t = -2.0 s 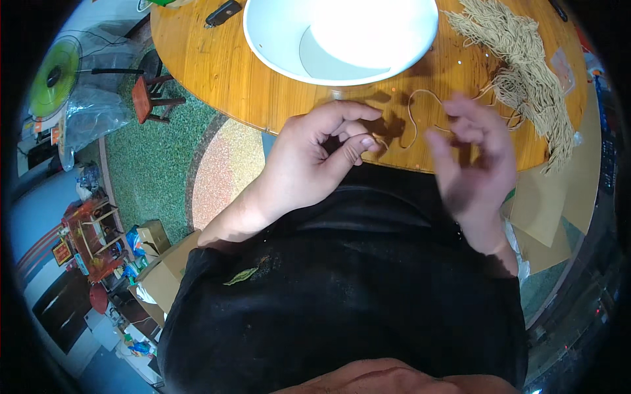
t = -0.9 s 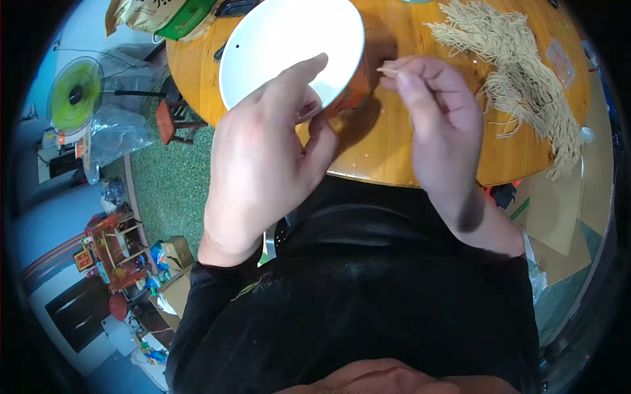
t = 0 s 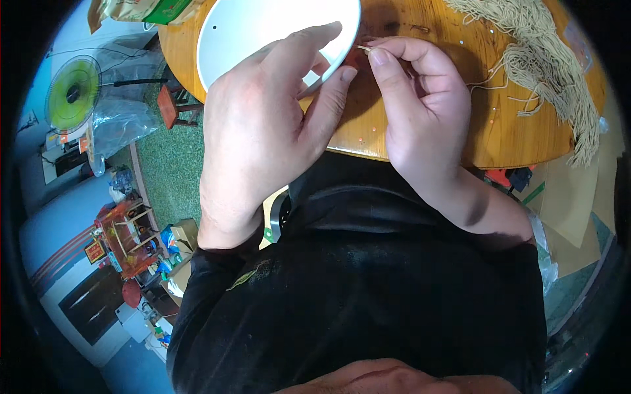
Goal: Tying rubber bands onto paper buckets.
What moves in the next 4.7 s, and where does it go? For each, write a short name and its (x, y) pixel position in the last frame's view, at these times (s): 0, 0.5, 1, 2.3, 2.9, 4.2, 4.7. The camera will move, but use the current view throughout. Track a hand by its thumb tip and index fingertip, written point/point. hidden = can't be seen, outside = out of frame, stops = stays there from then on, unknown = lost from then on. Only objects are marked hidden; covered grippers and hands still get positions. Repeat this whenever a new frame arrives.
white and orange paper bucket: (278, 25) (314, 46) (327, 64) (253, 14) (253, 14) (253, 34) (248, 14)
beige elastic string: (366, 48) (354, 48) (359, 37) (390, 32) (330, 42) (335, 53) (345, 31)
left hand: (341, 76)/(335, 31) (294, 55)/(318, 20) (324, 45)/(329, 31) (326, 71)/(339, 47) (324, 63)/(331, 54) (316, 45)/(316, 25) (321, 66)/(326, 50)
right hand: (375, 55)/(369, 52) (359, 55)/(357, 52) (357, 47)/(356, 44) (390, 37)/(399, 28) (359, 36)/(355, 22) (347, 55)/(335, 51) (356, 52)/(347, 45)

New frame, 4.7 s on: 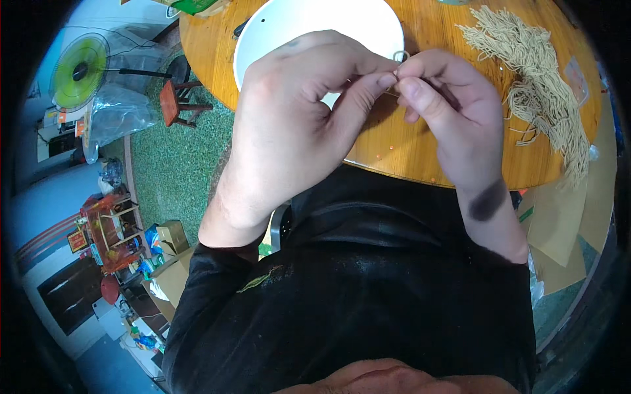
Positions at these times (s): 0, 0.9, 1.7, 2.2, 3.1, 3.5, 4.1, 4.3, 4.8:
white and orange paper bucket: (320, 22) (309, 49) (358, 24) (378, 46) (327, 88) (339, 74) (307, 26) (314, 28) (268, 42)
beige elastic string: (399, 59) (379, 75) (392, 69) (389, 69) (400, 86) (438, 85) (451, 97) (454, 94) (441, 89)
left hand: (373, 85)/(381, 72) (342, 127)/(361, 120) (375, 88)/(367, 59) (369, 83)/(364, 57) (362, 84)/(355, 48) (430, 105)/(435, 99) (404, 103)/(411, 86) (416, 108)/(418, 91) (395, 93)/(396, 75)
right hand: (406, 79)/(398, 71) (413, 57)/(412, 46) (402, 122)/(407, 119) (383, 127)/(388, 121) (393, 91)/(383, 79) (407, 98)/(392, 82) (427, 110)/(418, 98) (429, 102)/(421, 91) (416, 104)/(406, 86)

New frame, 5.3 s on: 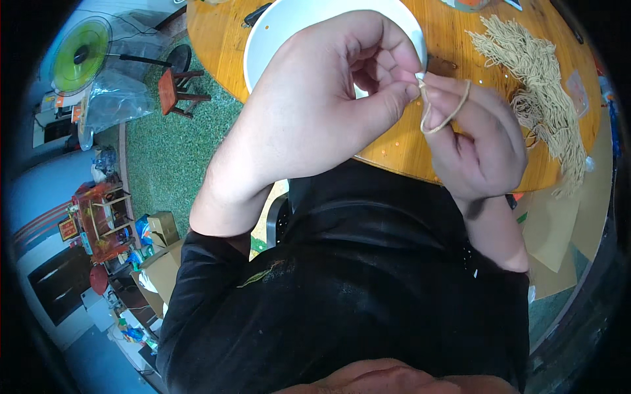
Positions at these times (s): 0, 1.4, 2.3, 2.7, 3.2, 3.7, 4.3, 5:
white and orange paper bucket: (301, 18) (362, 20) (368, 55) (339, 47) (322, 40) (326, 37) (326, 37) (324, 23)
beige elastic string: (444, 120) (458, 93) (449, 101) (400, 60) (395, 16) (404, 36) (405, 42) (410, 29)
left hand: (409, 88)/(412, 70) (385, 104)/(414, 74) (324, 129)/(322, 129) (251, 62)/(258, 40) (298, 118)/(324, 98) (420, 155)/(428, 109) (384, 146)/(409, 130) (381, 96)/(374, 60)
right hand: (421, 103)/(430, 94) (421, 120)/(433, 106) (529, 103)/(527, 82) (523, 95)/(525, 85) (546, 69)/(521, 46) (493, 75)/(460, 54) (401, 179)/(413, 116) (515, 52)/(509, 40)

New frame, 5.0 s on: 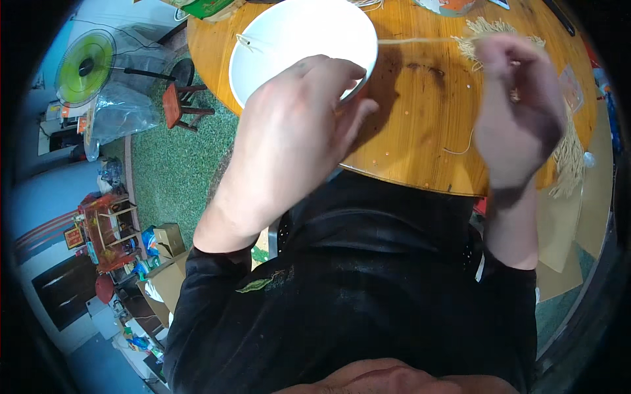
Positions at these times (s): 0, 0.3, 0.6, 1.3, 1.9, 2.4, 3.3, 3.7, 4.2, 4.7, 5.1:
white and orange paper bucket: (304, 44) (316, 51) (319, 51) (355, 85) (325, 85) (318, 90) (321, 26) (347, 37) (299, 11) (304, 20) (307, 17)
beige elastic string: (385, 41) (402, 83) (400, 75) (399, 88) (394, 70) (392, 71) (397, 40) (394, 47) (380, 79) (381, 81) (374, 77)
left hand: (364, 108)/(353, 75) (336, 114)/(356, 91) (341, 115)/(360, 88) (352, 110)/(379, 102) (346, 81)/(364, 63) (346, 92)/(362, 75) (335, 87)/(349, 79) (342, 78)/(355, 74) (348, 78)/(353, 74) (358, 79)/(357, 67) (365, 86)/(371, 57)
right hand: (490, 51)/(483, 40) (409, 113)/(415, 106) (391, 109)/(400, 107) (396, 125)/(400, 117) (388, 107)/(388, 104) (380, 108)/(382, 103) (447, 81)/(459, 68) (419, 84)/(427, 64) (402, 72)/(423, 72) (385, 83)/(410, 87) (385, 73)/(404, 78)

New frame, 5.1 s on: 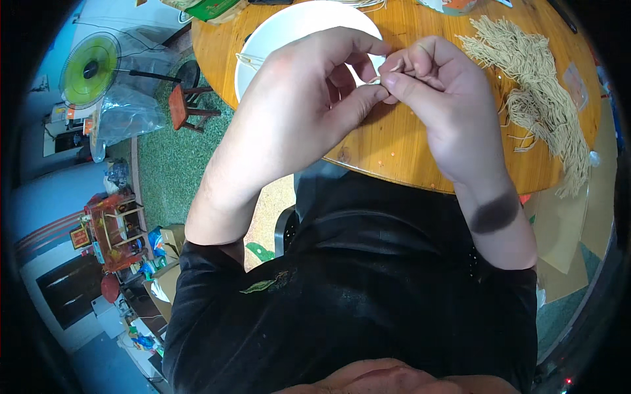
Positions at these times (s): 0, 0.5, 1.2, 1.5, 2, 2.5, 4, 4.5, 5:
white and orange paper bucket: (311, 20) (310, 22) (317, 29) (324, 27) (326, 24) (361, 28) (370, 72) (374, 91) (367, 46)
beige elastic string: (379, 79) (400, 64) (398, 84) (403, 86) (394, 80) (396, 72) (379, 63) (388, 68) (411, 62)
left hand: (369, 88)/(375, 58) (367, 84)/(380, 71) (375, 97)/(381, 84) (379, 84)/(378, 74) (378, 87)/(379, 69) (375, 74)/(369, 70) (365, 50)/(372, 29) (376, 41)/(409, 19) (420, 40)/(442, 36)
right hand: (389, 74)/(408, 79) (406, 69)/(416, 61) (417, 96)/(428, 58) (408, 91)/(422, 90) (411, 77)/(429, 72) (424, 81)/(440, 67) (409, 57)/(394, 58) (400, 54)/(393, 49) (408, 73)/(399, 71)

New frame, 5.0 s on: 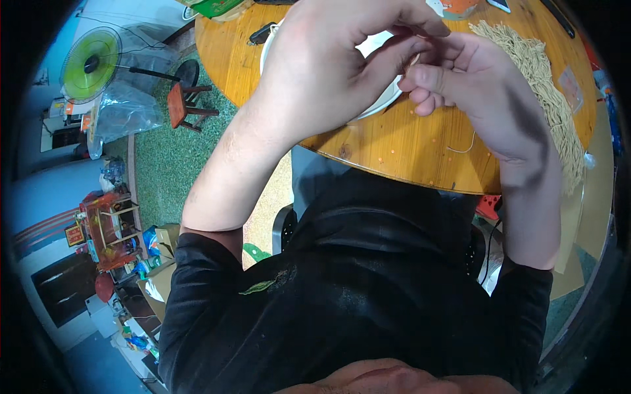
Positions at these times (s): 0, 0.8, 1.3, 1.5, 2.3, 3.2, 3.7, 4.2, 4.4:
white and orange paper bucket: (375, 44) (370, 70) (380, 68) (379, 68) (311, 31) (341, 22) (348, 20) stops
beige elastic string: (414, 61) (386, 62) (408, 60) (417, 57) (430, 77) (431, 85) (430, 89) (425, 102) (434, 111)
left hand: (424, 41)/(445, 36) (410, 71)/(415, 66) (407, 76)/(418, 20) (406, 87)/(426, 46) (413, 86)/(402, 85) (420, 91)/(414, 81) (426, 75)/(419, 72) (413, 75)/(403, 66) (410, 78)/(403, 66)
right hand: (411, 71)/(402, 70) (418, 67)/(402, 73) (420, 74)/(410, 73) (428, 73)/(416, 71) (438, 92)/(424, 79) (432, 92)/(439, 83) (429, 97)/(437, 86) (441, 107)/(448, 101) (447, 117)/(455, 114)

